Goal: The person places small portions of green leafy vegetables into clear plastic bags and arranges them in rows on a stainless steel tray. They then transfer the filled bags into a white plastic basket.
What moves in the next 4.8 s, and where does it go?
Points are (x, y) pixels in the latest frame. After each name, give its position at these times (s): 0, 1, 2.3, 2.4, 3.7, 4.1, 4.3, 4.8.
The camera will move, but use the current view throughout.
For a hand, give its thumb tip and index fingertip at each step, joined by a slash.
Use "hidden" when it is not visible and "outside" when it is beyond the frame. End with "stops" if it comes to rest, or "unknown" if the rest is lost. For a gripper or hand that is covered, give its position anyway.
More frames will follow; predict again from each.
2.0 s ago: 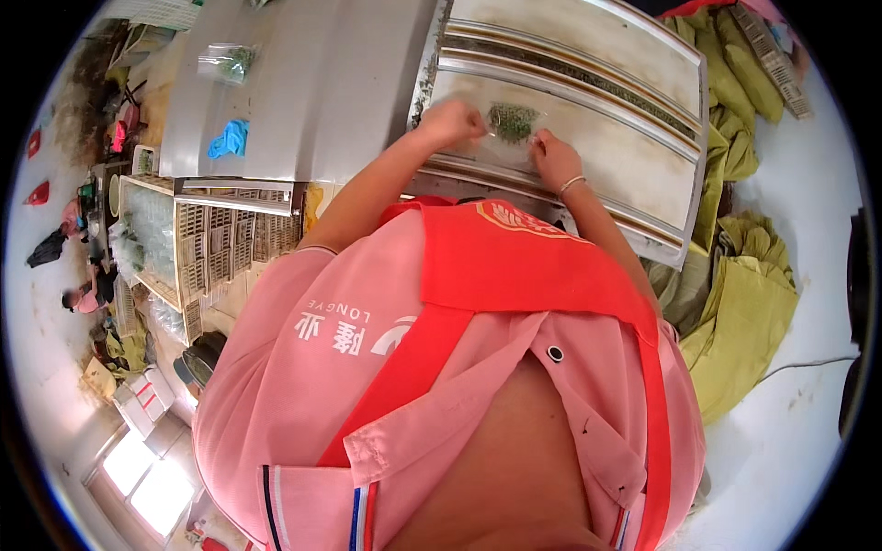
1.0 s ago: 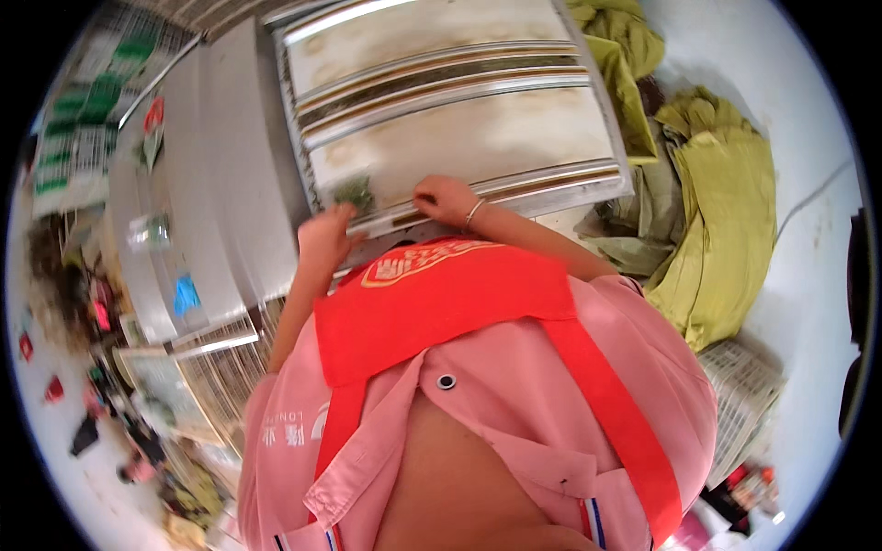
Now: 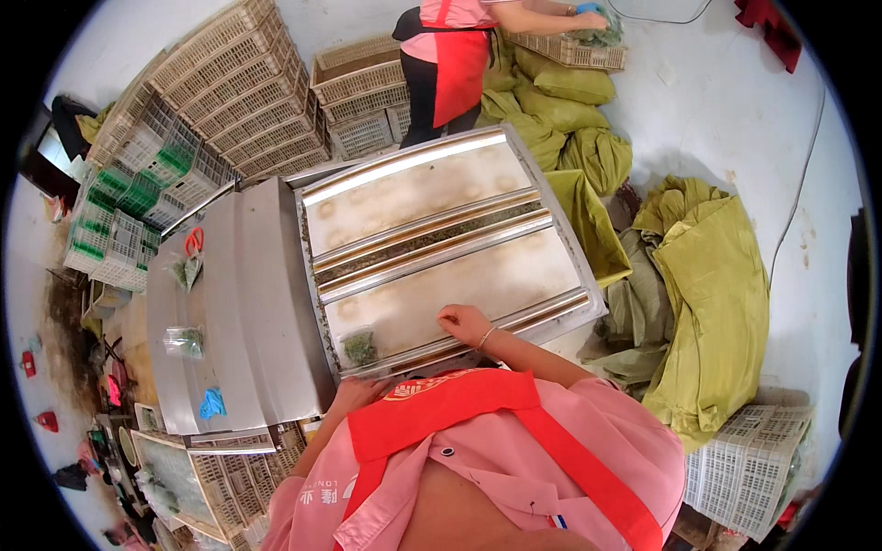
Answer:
clear bag of greens: hidden hidden (473, 238) (466, 237) (448, 303) (424, 315) (404, 328) (394, 332)
left hand: (380, 393)/(388, 376) (400, 337)/(401, 329) (438, 303)/(441, 300) (435, 302)/(439, 299) (429, 328)/(426, 322) (403, 335)/(398, 331) (388, 356)/(383, 350) (432, 304)/(434, 314)
right hand: (440, 321)/(441, 320) (461, 262)/(451, 280) (485, 251)/(477, 259) (479, 242)/(474, 249) (472, 309)/(477, 305) (449, 324)/(454, 321) (456, 303)/(458, 300) (472, 265)/(470, 260)

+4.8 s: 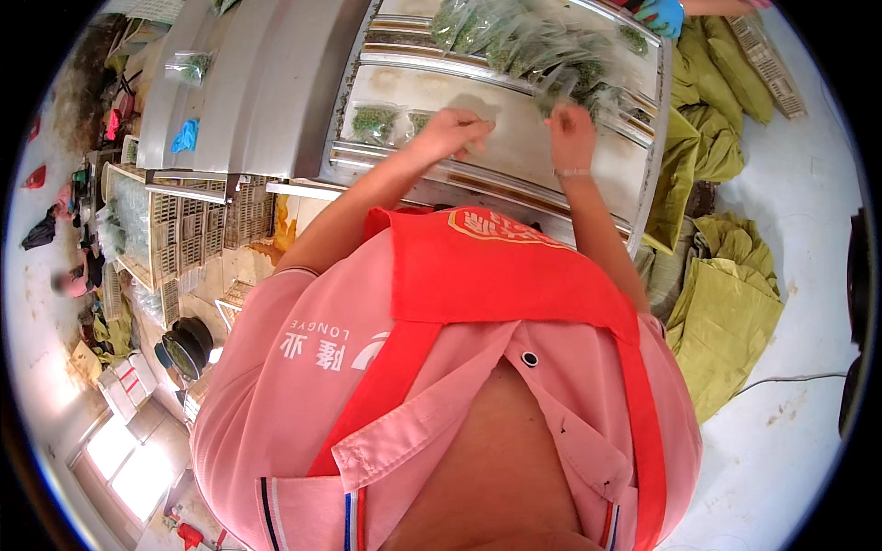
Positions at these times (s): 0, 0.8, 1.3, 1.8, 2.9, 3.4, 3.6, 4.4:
clear bag of greens: (557, 91) (523, 133) (492, 145) stops
clear bag of greens: (599, 99) (599, 99) (599, 99) (594, 123) (590, 163) (570, 154) (556, 163) (553, 165)
clear bag of greens: hidden hidden hidden hidden (594, 95) (594, 95) (594, 95) (582, 155)
left hand: (486, 122)/(479, 134) (493, 143)/(485, 147) (456, 159)/(455, 153) (539, 134)/(525, 144) (543, 162)/(538, 163) (523, 162)/(517, 152) (512, 176)/(507, 164) (571, 146)/(565, 162)
right hand: (553, 116)/(554, 111) (541, 163)/(543, 164) (538, 162)/(541, 163) (586, 144)/(590, 137) (588, 174)/(589, 182) (568, 175)/(573, 173) (563, 186)/(563, 183) (605, 163)/(602, 163)

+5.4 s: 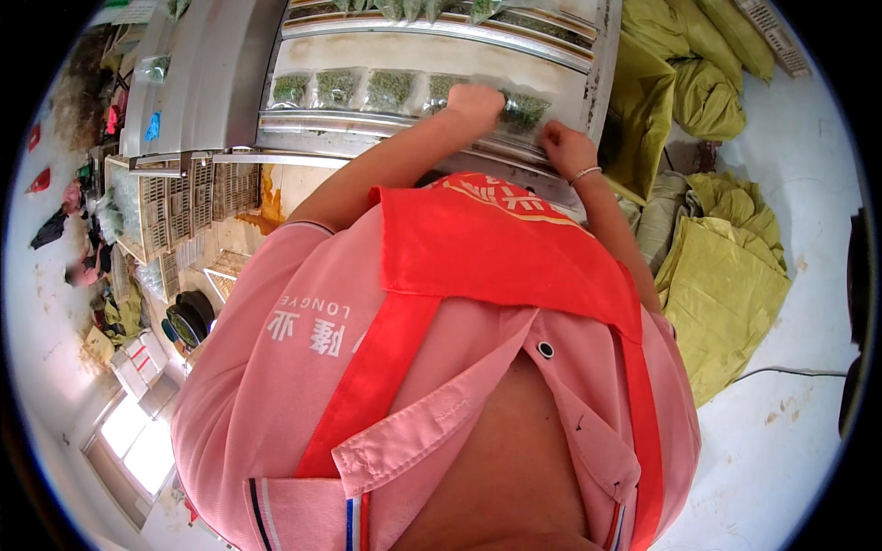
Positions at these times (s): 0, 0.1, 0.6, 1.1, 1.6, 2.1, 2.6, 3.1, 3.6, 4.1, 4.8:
clear bag of greens: hidden hidden hidden (491, 5) (538, 19) (535, 95) (538, 101) (540, 108) (550, 119) stops
left hand: (492, 120)/(486, 111) (487, 124)/(481, 114) (423, 145)/(426, 134) (438, 141)/(436, 136) (457, 96)/(459, 98) (517, 62)/(522, 93) (534, 91)/(537, 98) (503, 136)/(497, 134) (510, 164)/(517, 147) (501, 157)/(503, 142) (482, 147)/(480, 141)
right hand: (543, 136)/(547, 134) (543, 138)/(545, 136) (549, 115)/(550, 116) (514, 21)/(516, 32) (555, 24)/(557, 27) (569, 92)/(562, 83) (570, 95)/(563, 109) (560, 145)/(561, 148) (561, 157)/(567, 152) (562, 165)/(562, 152) (526, 53)/(524, 60)

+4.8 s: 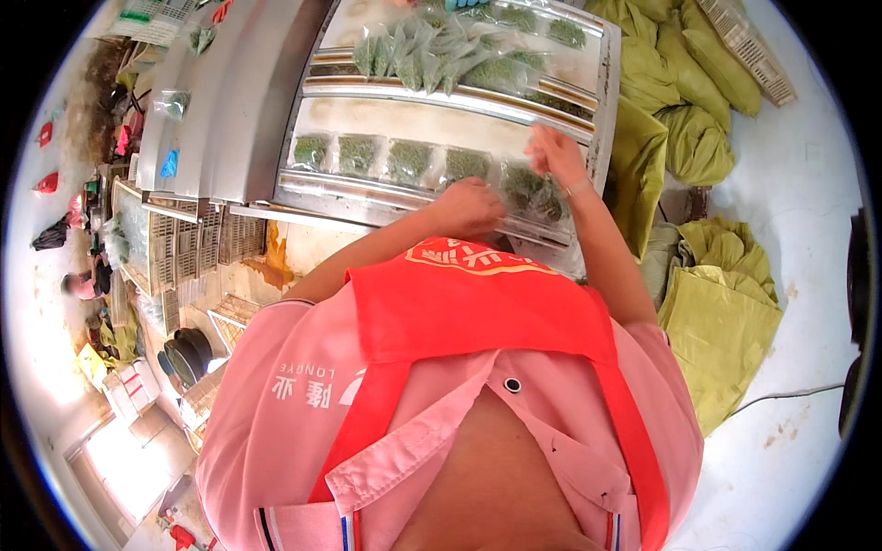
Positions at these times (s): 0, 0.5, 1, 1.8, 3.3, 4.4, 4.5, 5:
clear bag of greens: (499, 73) (507, 91) (526, 128) (550, 159) (557, 164) (564, 146) stops
clear bag of greens: hidden hidden hidden hidden hidden (478, 58) (474, 59) (502, 88)
left hand: (492, 221)/(491, 215) (485, 114)/(486, 107) (511, 114)/(513, 112) (537, 174)/(544, 140) (549, 173)/(551, 146) (446, 64)/(436, 58) (443, 64)/(435, 60) (415, 77)/(414, 83)
right hand: (535, 130)/(531, 134) (532, 107)/(534, 106) (554, 127)/(551, 125) (579, 135)/(577, 121) (582, 133)/(579, 123) (484, 82)/(495, 86) (470, 76)/(482, 81) (520, 100)/(519, 99)

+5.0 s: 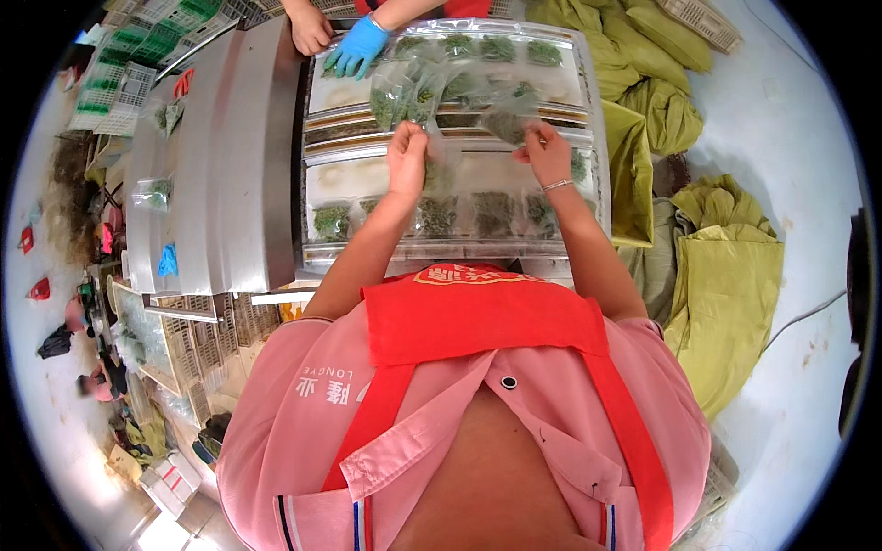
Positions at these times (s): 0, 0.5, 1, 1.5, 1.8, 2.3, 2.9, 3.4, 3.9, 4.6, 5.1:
clear bag of greens: (507, 124) (504, 158) (495, 188) (526, 162) stops
clear bag of greens: (423, 99) (423, 99) (423, 99) (423, 99) (426, 116) (419, 173) (427, 188) (451, 162) stops
clear bag of greens: hidden hidden hidden hidden hidden hidden hidden (428, 86) (444, 128) (412, 191) (391, 207)
left hand: (427, 130)/(426, 136) (479, 142)/(475, 138) (445, 179)/(438, 173) (404, 176)/(398, 181) (389, 169)/(386, 169) (412, 155)/(416, 147) (401, 172)/(389, 170) (388, 164)/(377, 170) (392, 160)/(391, 153) (389, 178)/(393, 173) (358, 192)/(351, 182)
right hand: (525, 132)/(522, 130) (527, 150)/(524, 147) (511, 154)/(514, 154) (451, 138)/(465, 136) (445, 121)/(454, 125) (459, 168)/(459, 167) (452, 163)/(458, 159) (469, 131)/(477, 134) (456, 139)/(465, 145) (444, 181)/(445, 177) (414, 183)/(419, 185)

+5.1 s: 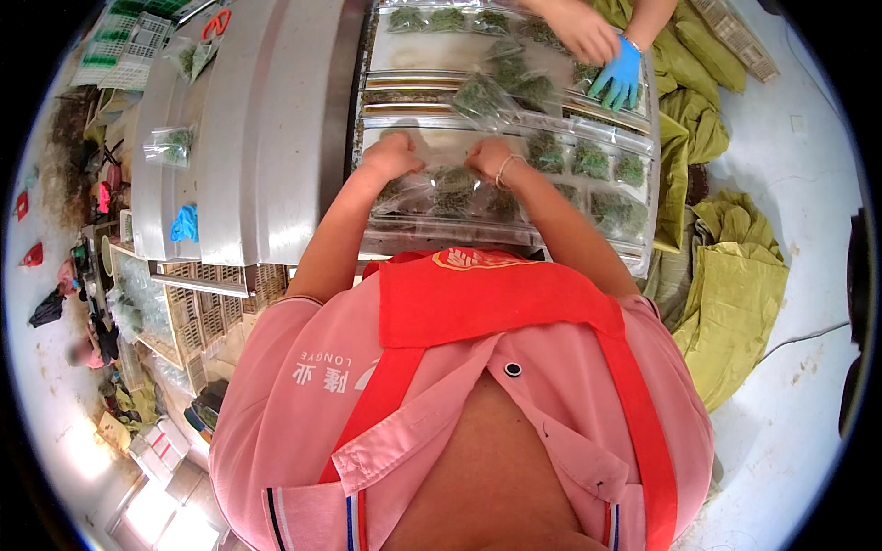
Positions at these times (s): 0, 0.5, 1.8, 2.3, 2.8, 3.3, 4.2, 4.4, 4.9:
clear bag of greens: (452, 185) (485, 145) stops
clear bag of greens: (478, 99) (483, 98) (446, 163) (432, 162) (423, 140) (438, 164) (403, 136) (405, 139) (416, 138)
left hand: (418, 164)/(408, 152) (444, 157)/(436, 155) (420, 134)/(419, 133) (401, 151)/(386, 143) (383, 106)/(392, 119) (407, 130)/(408, 128) (392, 163)/(396, 133) (384, 160)/(393, 134) (419, 141)/(405, 112)
right hand: (472, 162)/(476, 164) (513, 130)/(518, 131) (472, 142)/(475, 140) (455, 138)/(456, 141) (423, 165)/(423, 155) (456, 129)/(462, 124) (428, 107)/(432, 98) (431, 107)/(435, 105) (442, 166)/(427, 136)

